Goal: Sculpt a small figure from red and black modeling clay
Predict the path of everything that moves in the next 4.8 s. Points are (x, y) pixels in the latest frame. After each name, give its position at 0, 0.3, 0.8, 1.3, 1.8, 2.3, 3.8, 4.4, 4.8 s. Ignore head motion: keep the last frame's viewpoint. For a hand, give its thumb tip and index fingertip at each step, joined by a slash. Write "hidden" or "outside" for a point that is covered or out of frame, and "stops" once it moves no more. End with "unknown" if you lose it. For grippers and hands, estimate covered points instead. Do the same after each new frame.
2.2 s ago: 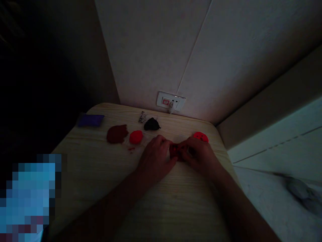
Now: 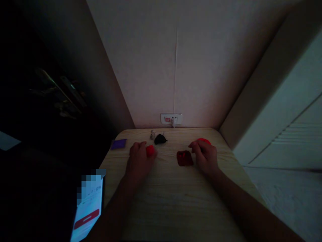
bright red clay lump: (150, 151) (149, 148) (151, 137) (167, 147) (167, 148) (171, 144) (178, 149) stops
left hand: (153, 149)/(147, 143) (152, 148)/(150, 148) (157, 137)/(153, 134) (170, 151)/(170, 142) (171, 150)/(169, 145) (176, 146)/(172, 138) (176, 148)/(181, 144) (178, 148)/(181, 144) (180, 151)/(182, 142)
right hand: (193, 142)/(189, 149) (195, 140)/(190, 147) (197, 139)/(190, 146) (192, 142)/(189, 145) (192, 142)/(189, 146) (188, 144)/(183, 136) (183, 150)/(180, 146) (183, 149)/(182, 147) (183, 149)/(183, 146)

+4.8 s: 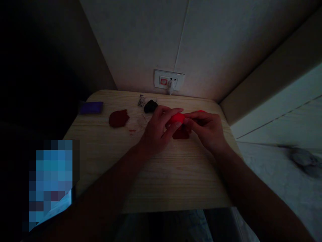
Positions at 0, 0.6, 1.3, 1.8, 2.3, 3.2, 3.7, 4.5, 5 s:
bright red clay lump: (178, 120) (177, 120) (175, 119) (173, 121) (172, 121) (163, 119) (144, 102) (134, 107) (158, 124)
small red clay piece: hidden hidden hidden hidden hidden (194, 111) (188, 117) hidden hidden
left hand: (179, 123)/(183, 111) (180, 122)/(184, 111) (177, 118)/(180, 113) (174, 115)/(176, 121) (178, 121)/(178, 120) (168, 117)/(168, 118) (146, 99)/(148, 98) (140, 103)/(140, 109) (165, 126)/(159, 117)
right hand: (183, 120)/(182, 117) (184, 120)/(182, 119) (181, 124)/(181, 122) (180, 126)/(177, 123) (178, 129)/(180, 124) (197, 109)/(196, 109) (188, 121)/(187, 114) (202, 104)/(191, 119) (183, 119)/(179, 115)

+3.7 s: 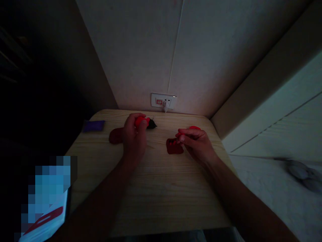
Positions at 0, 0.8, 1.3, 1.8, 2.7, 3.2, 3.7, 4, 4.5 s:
bright red clay lump: (141, 122) (133, 125) (154, 140) (159, 145) (159, 147) (158, 145) (137, 130) (132, 130) (157, 143)
left hand: (143, 119)/(145, 118) (138, 122)/(138, 127) (160, 142)/(155, 134) (168, 150)/(163, 141) (168, 151)/(163, 144) (165, 149)/(161, 141) (142, 128)/(140, 129) (136, 126)/(137, 129) (163, 147)/(161, 137)
right hand: (179, 138)/(179, 132) (190, 123)/(184, 135) (175, 136)/(173, 132) (167, 146)/(165, 145) (169, 149)/(167, 149) (177, 134)/(178, 134) (179, 131)/(176, 135) (180, 130)/(179, 139) (167, 146)/(163, 145)

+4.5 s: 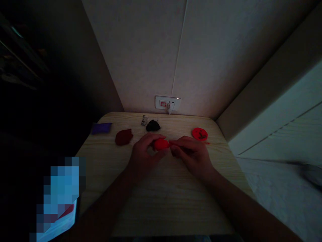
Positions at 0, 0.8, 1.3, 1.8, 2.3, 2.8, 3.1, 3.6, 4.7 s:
bright red clay lump: (162, 145) (162, 147) (163, 147) (135, 129) (137, 132) (142, 135) stops
small red clay piece: hidden hidden hidden hidden hidden hidden (181, 148) (179, 156) (180, 155)
left hand: (168, 149)/(165, 139) (171, 152)/(168, 142) (170, 149)/(167, 142) (141, 127)/(139, 128) (144, 130)/(141, 130) (148, 135)/(145, 134) stops
right hand: (172, 148)/(168, 146) (172, 151)/(168, 150) (186, 136)/(185, 136) (178, 139)/(177, 135) (174, 144)/(175, 150) (181, 140)/(180, 148) (182, 145)/(180, 146) (174, 164)/(176, 156) (174, 166)/(176, 160)

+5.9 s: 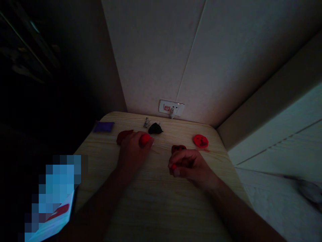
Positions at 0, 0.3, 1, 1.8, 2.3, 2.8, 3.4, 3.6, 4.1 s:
bright red clay lump: (145, 139) (146, 139) (149, 138) (165, 154) (164, 159) (163, 161) (162, 161) (163, 158) (162, 158)
small red clay piece: (174, 167) (175, 165) (174, 167) (178, 153) (174, 159) (174, 159) (173, 160) (172, 156) (171, 156)
left hand: (151, 138)/(148, 137) (151, 138)/(148, 137) (155, 137)/(152, 136) (171, 160)/(169, 150) (169, 156)/(167, 159) (171, 156)/(167, 164) (171, 155)/(166, 162) (172, 155)/(167, 160) (170, 156)/(166, 158)
right hand: (173, 174)/(173, 164) (176, 167)/(171, 164) (175, 173)/(171, 164) (176, 155)/(174, 150) (171, 164)/(167, 156) (172, 162)/(168, 162) (172, 162)/(169, 163) (173, 160)/(171, 161) (172, 161)/(167, 159)

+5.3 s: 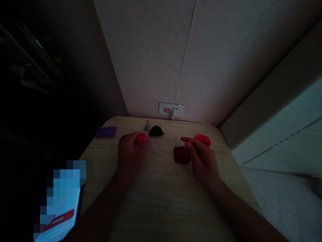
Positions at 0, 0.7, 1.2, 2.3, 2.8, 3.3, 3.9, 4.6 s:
bright red clay lump: (141, 139) (148, 144) (146, 149) stops
small red clay piece: hidden hidden hidden (189, 139) (182, 146) (181, 146) (181, 143) (182, 143)
left hand: (145, 138)/(145, 136) (151, 145)/(149, 141) (150, 142)/(147, 138) (186, 139)/(185, 145) (180, 141)/(177, 142) (184, 147)/(182, 144) (182, 146)/(182, 143) (183, 144)/(181, 143)
right hand: (186, 142)/(181, 140) (180, 150)/(182, 158) (182, 147)/(174, 145) (192, 137)/(190, 137) (179, 148)/(182, 145) (180, 149)/(182, 147) (183, 144)/(181, 147) (182, 145)/(182, 145)

